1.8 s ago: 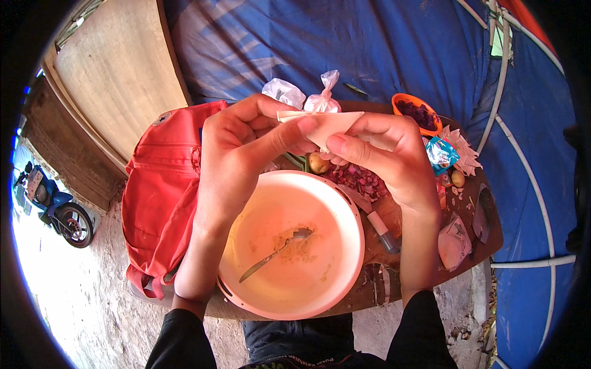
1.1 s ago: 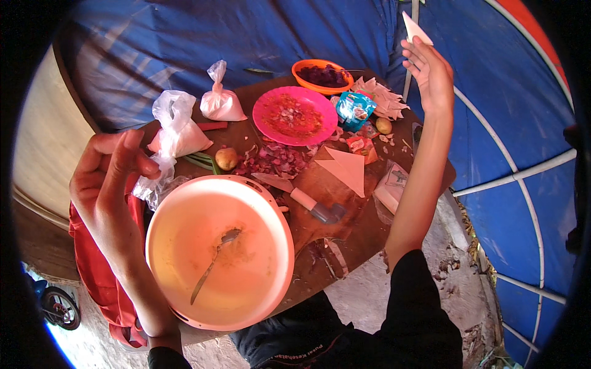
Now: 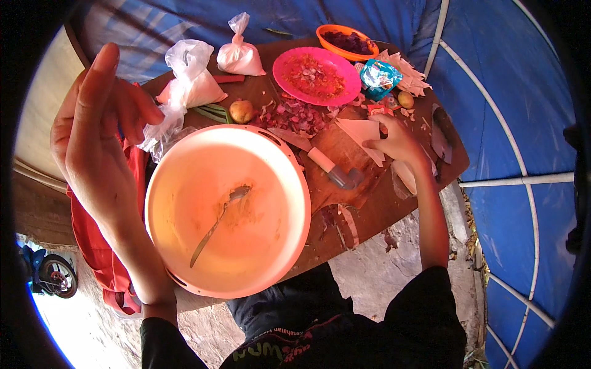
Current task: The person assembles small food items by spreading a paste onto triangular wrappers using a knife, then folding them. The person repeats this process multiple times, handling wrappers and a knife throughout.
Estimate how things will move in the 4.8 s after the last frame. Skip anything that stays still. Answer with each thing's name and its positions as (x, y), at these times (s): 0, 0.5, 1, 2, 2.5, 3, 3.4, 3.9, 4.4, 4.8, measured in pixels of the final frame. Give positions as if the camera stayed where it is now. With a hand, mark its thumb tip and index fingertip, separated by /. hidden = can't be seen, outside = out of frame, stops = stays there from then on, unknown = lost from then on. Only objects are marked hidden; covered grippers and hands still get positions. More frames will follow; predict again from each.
triangular pastry wrapper: (362, 136) (365, 141) (367, 134) (141, 61) (192, 109) (169, 76) (163, 78) (177, 81) (184, 77) (177, 73)
left hand: (93, 78)/(126, 42) (103, 72)/(136, 59) (105, 74)/(140, 67) (147, 60)/(162, 64) (202, 102)/(216, 91) (180, 67)/(206, 76) (183, 66)/(209, 65) (191, 70)/(221, 62) (184, 64)/(212, 70) (182, 54)/(210, 63)
right hand: (365, 144)/(372, 119) (364, 145)/(370, 127) (373, 132)/(375, 117) (237, 53)/(245, 23) (238, 83)/(235, 69) (234, 62)/(227, 43) (209, 127)/(167, 24) (209, 130)/(163, 34) (205, 131)/(185, 24) (228, 68)/(231, 62)

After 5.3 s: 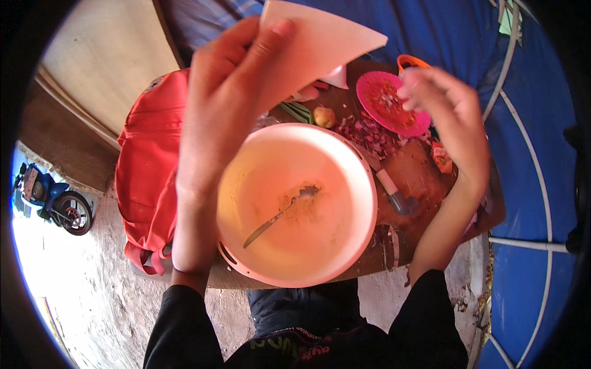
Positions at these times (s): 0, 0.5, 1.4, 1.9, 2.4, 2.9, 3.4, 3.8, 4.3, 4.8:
triangular pastry wrapper: (314, 46) (296, 74) (392, 209) (410, 189) (416, 194) (417, 195) stops
knife with pink and grey handle: (385, 180) (396, 188) (442, 227) (422, 217) (416, 213) (416, 210) stops
left hand: (292, 13)/(317, 35) (262, 43)/(246, 42) (392, 198)/(390, 202) (407, 182)/(405, 170) (403, 189)/(408, 183) (402, 196)/(411, 181) (407, 197)/(408, 178) (409, 200)/(411, 179) (407, 198)/(413, 176) (408, 196)/(408, 178)
right hand: (414, 83)/(401, 81) (404, 204)/(411, 196) (441, 244)/(444, 234) (424, 233)/(429, 220) (419, 228)/(420, 217) (419, 223)/(421, 210) (422, 221)/(422, 205) (425, 213)/(424, 201) (413, 226)/(419, 201) (419, 217)/(419, 199)

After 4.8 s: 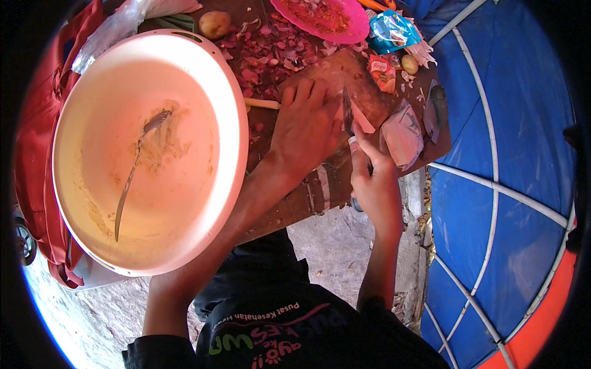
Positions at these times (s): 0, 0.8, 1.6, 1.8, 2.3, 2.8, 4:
triangular pastry wrapper: (356, 116) (356, 117) (355, 122) (354, 114) (345, 112) (327, 105) (338, 88)
knife with pink and grey handle: (351, 134) (349, 133) (349, 137) (352, 126) (365, 130) (373, 69) (391, 78)
left hand: (337, 119)/(338, 95) (337, 120)/(340, 95) (336, 122)/(336, 100) (334, 120)/(336, 98) (330, 123)/(334, 91) (317, 120)/(323, 85) (351, 87)/(345, 77)
right hand: (354, 145)/(353, 122) (350, 151)/(354, 124) (348, 151)/(354, 123) (354, 144)/(353, 122) (356, 138)/(361, 121) (362, 79)/(367, 75) (347, 117)/(357, 93)

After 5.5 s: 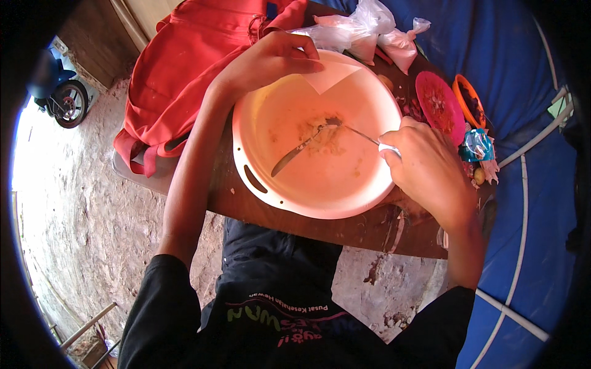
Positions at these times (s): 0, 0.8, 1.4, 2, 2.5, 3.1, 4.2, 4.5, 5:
triangular pastry wrapper: (328, 76) (328, 69) (324, 68) outside outside outside outside (435, 2) (439, 11)
knife with pink and grey handle: (379, 144) (357, 161) (357, 172) (469, 41) (444, 28) (455, 54) (472, 52) (467, 49) (469, 47)
left hand: (318, 67)/(314, 68) (318, 62)/(311, 63) (315, 62)/(311, 62) outside outside outside outside outside (430, 10)/(445, 6)
right hand: (393, 151)/(393, 146) (369, 166)/(367, 156) (373, 176)/(367, 165) (478, 68)/(460, 46) (449, 65)/(451, 22) (465, 94)/(467, 53) (472, 61)/(473, 55) (468, 59)/(471, 54) (474, 58)/(475, 51)

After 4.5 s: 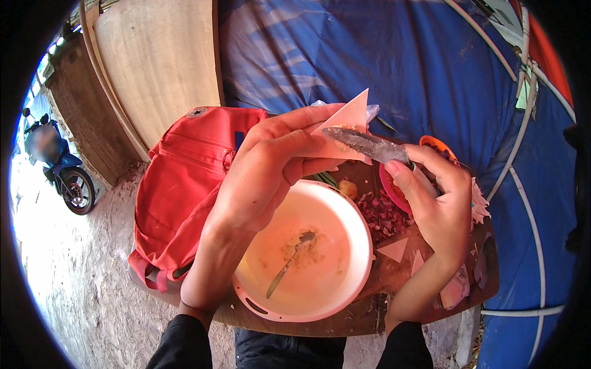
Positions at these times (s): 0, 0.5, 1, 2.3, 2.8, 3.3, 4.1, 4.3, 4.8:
triangular pastry wrapper: (345, 127) (347, 141) (345, 156) (346, 172) (335, 173) (338, 173) (334, 162) (314, 122) (300, 124)
knife with pink and grey handle: (390, 154) (392, 150) (387, 152) (381, 155) (381, 157) (385, 157) (413, 143) (421, 156) (360, 235)
left hand: (319, 134)/(343, 113) (335, 151)/(357, 123) (328, 168)/(360, 136) (336, 179)/(360, 158) (323, 176)/(355, 165) (326, 178)/(357, 167) (322, 168)/(345, 148) (298, 133)/(319, 118) (289, 114)/(300, 108)
right hand: (392, 166)/(397, 154) (396, 162)/(401, 148) (394, 162)/(392, 154) (387, 160)/(381, 158) (387, 162)/(380, 158) (391, 162)/(384, 158) (413, 140)/(403, 142) (425, 137)/(393, 143) (364, 247)/(363, 235)

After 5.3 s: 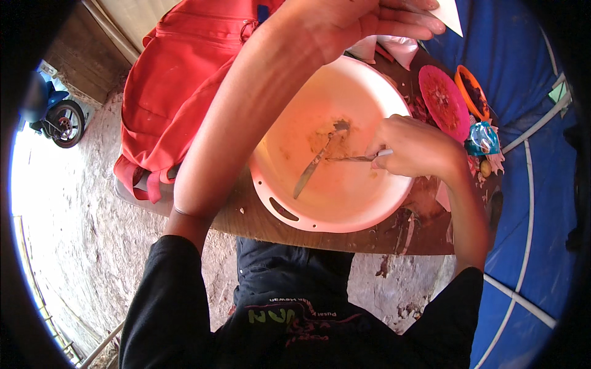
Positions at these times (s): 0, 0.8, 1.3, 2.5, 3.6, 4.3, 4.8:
triangular pastry wrapper: (448, 14) outside outside outside outside outside outside
knife with pink and grey handle: (368, 157) (475, 53) (434, 21) (428, 19) (433, 25) (434, 20) (437, 19)
left hand: outside/(428, 10) outside outside outside/(410, 1) outside/(406, 2) outside outside/(417, 1)
right hand: (381, 164)/(376, 155) (486, 56)/(457, 50) (451, 51)/(447, 20) (430, 34)/(433, 13) (438, 42)/(439, 22) (440, 41)/(442, 17) (443, 40)/(444, 16)

